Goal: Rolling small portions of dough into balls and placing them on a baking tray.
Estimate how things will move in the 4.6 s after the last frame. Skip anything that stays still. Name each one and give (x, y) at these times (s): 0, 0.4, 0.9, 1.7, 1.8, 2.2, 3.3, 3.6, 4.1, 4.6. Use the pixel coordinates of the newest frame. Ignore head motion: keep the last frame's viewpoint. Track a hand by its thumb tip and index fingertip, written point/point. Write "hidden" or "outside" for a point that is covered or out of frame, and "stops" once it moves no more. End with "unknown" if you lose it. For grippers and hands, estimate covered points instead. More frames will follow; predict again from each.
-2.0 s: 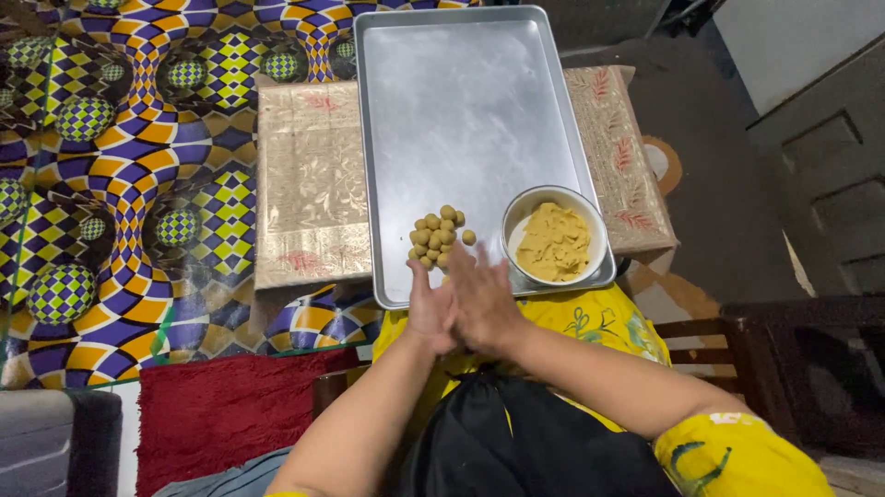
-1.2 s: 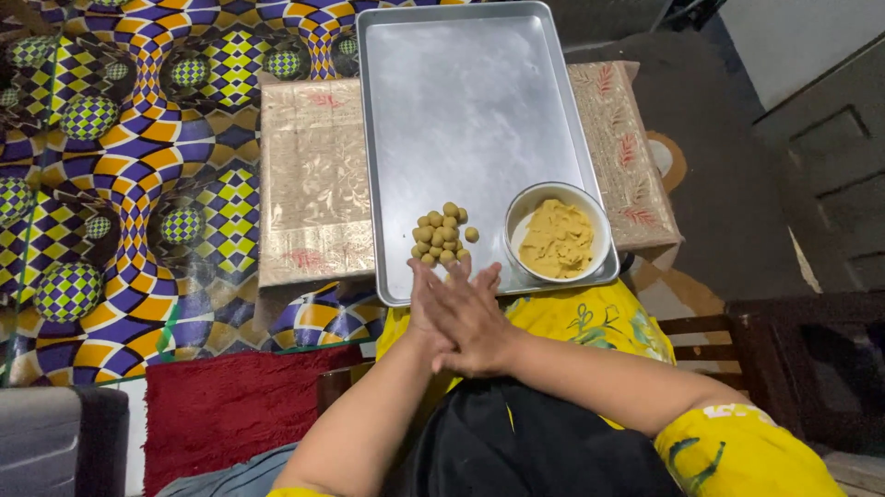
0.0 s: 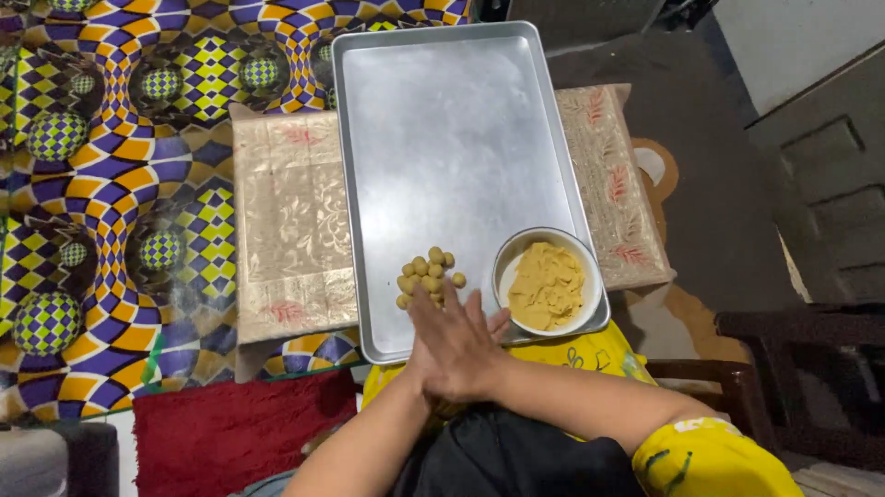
left hand: (414, 356)/(421, 287) (403, 291)/(470, 288) (392, 288)/(459, 283) (406, 285)/(461, 285) (408, 285)/(462, 285) (418, 286)/(464, 287) (425, 288)/(467, 287) (418, 288)/(466, 283) (451, 292)/(473, 287) (384, 281)/(451, 269)
right hand: (417, 376)/(419, 296) (531, 271)/(533, 253) (514, 270)/(522, 261) (531, 270)/(530, 270) (535, 270)/(535, 270) (531, 272)/(527, 273) (515, 284)/(515, 285) (502, 296)/(500, 294) (446, 339)/(460, 328) (413, 342)/(417, 270)

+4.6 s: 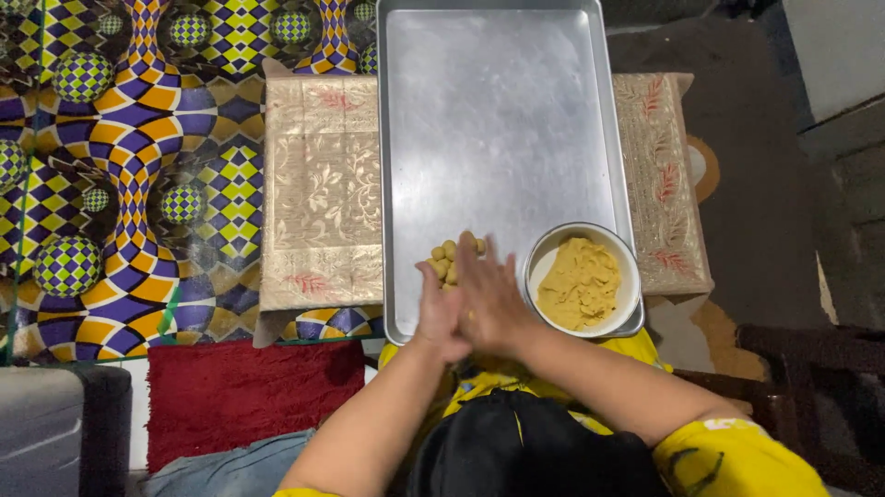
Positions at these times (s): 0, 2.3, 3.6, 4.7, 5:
left hand: (419, 256)/(488, 250) (425, 265)/(502, 264) (442, 272)/(503, 266) (444, 265)/(516, 272) (425, 265)/(498, 264)
right hand: (443, 322)/(454, 248) (451, 371)/(459, 278) (447, 378)/(448, 301) (463, 319)/(477, 249) (466, 349)/(449, 308)

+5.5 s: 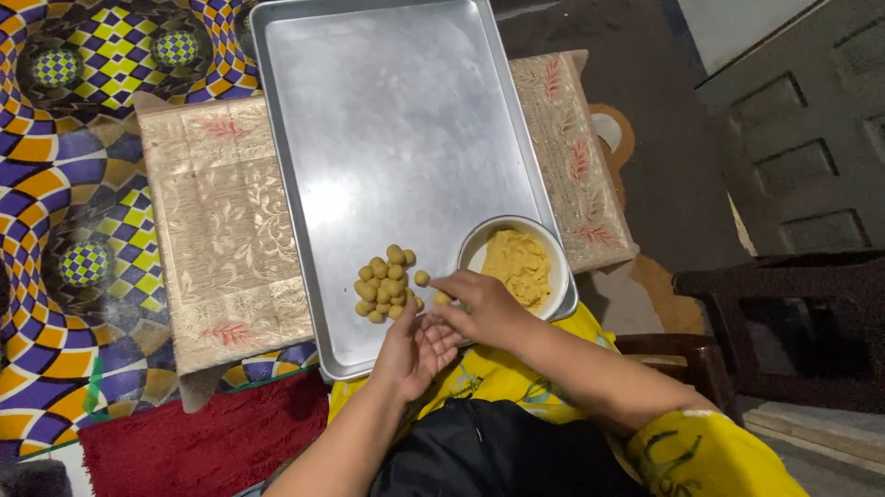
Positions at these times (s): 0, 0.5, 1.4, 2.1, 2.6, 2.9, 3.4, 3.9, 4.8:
small yellow dough ball: (442, 297) (412, 284) (412, 284) (412, 284) hidden hidden hidden hidden hidden
small yellow dough lump: hidden hidden (489, 245) (440, 312) (408, 330) (412, 333) (409, 334) (407, 334) (405, 328)
left hand: (412, 297)/(447, 317) (421, 302)/(451, 313) (424, 304)/(451, 313) (405, 293)/(448, 295) (382, 280)/(428, 273) (409, 291)/(424, 280) (359, 286)/(425, 271) (364, 288)/(424, 272) (375, 288)/(417, 272)
right hand: (431, 313)/(428, 287) (506, 259)/(517, 242) (487, 252)/(497, 248) (450, 319)/(443, 314) (438, 280)/(440, 256) (518, 244)/(519, 236) (485, 251)/(501, 246) (480, 253)/(483, 251) (407, 330)/(404, 320)

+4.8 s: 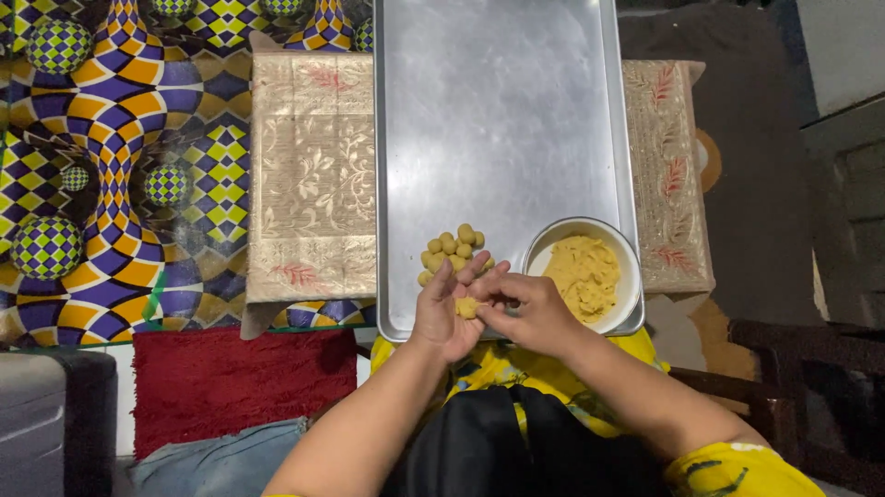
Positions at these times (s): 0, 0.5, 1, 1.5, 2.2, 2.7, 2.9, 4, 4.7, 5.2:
left hand: (445, 262)/(485, 256) (481, 273)/(511, 281) (458, 260)/(507, 270) (408, 258)/(482, 247) (438, 273)/(505, 269) (422, 262)/(490, 256) (441, 255)/(507, 250) (422, 255)/(503, 253) (431, 250)/(503, 249) (430, 261)/(492, 258)
right hand: (474, 310)/(473, 299) (487, 331)/(467, 331) (571, 286)/(556, 275) (421, 388)/(419, 286) (435, 365)/(447, 270) (437, 385)/(444, 284) (456, 339)/(468, 254) (452, 336)/(465, 267) (450, 344)/(437, 269) (428, 390)/(429, 300)

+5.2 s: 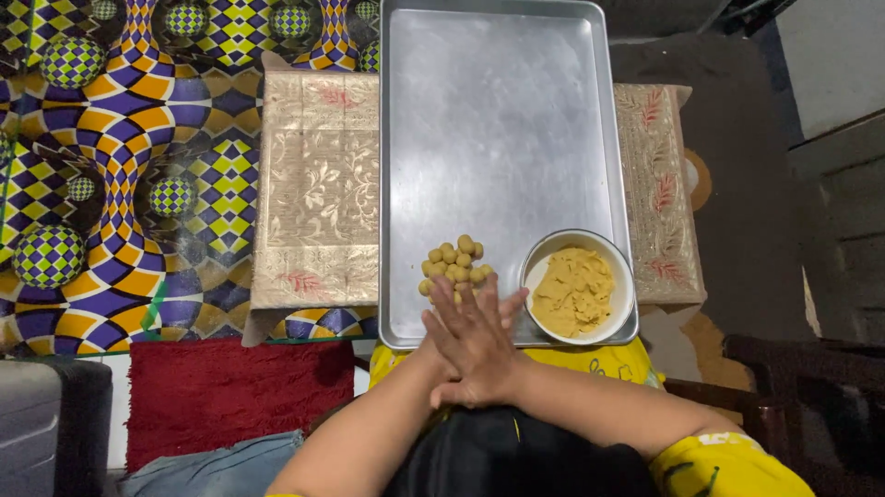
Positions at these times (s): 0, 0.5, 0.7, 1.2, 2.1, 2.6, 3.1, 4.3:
left hand: (430, 265)/(489, 264) (427, 267)/(497, 264) (440, 271)/(505, 276) (441, 292)/(490, 277) (428, 262)/(503, 262) (496, 332)/(517, 300) (427, 264)/(498, 262) (429, 259)/(500, 258)
right hand: (426, 393)/(428, 304) (440, 377)/(444, 289) (462, 324)/(480, 243) (456, 331)/(468, 253) (452, 345)/(447, 261) (438, 344)/(454, 269) (441, 367)/(452, 282) (451, 351)/(446, 271)

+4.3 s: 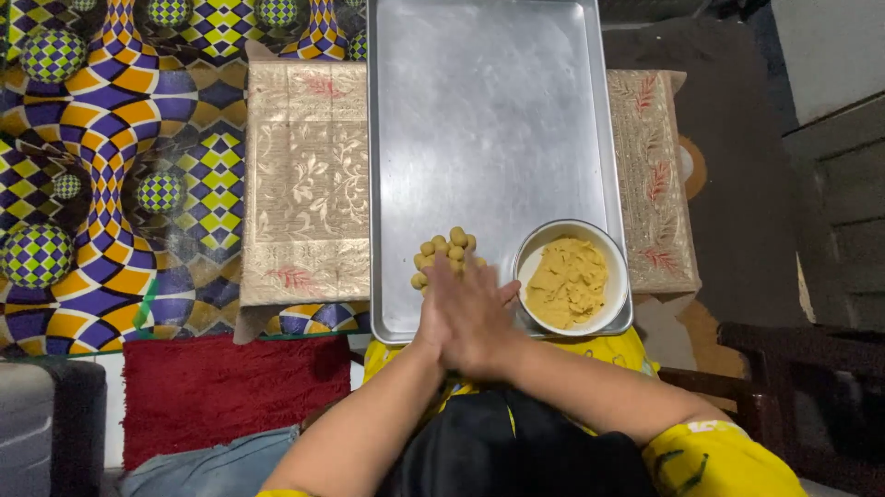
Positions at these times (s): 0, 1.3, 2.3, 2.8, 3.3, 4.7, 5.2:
left hand: (420, 256)/(493, 254) (433, 291)/(480, 273) (429, 307)/(441, 262) (418, 264)/(486, 259) (421, 274)/(477, 259) (470, 276)/(500, 297) (473, 280)/(497, 295)
right hand: (444, 349)/(438, 268) (439, 318)/(458, 243) (433, 343)/(436, 267) (422, 385)/(420, 294) (440, 362)/(448, 281) (471, 265)/(477, 226) (573, 263)/(568, 251)

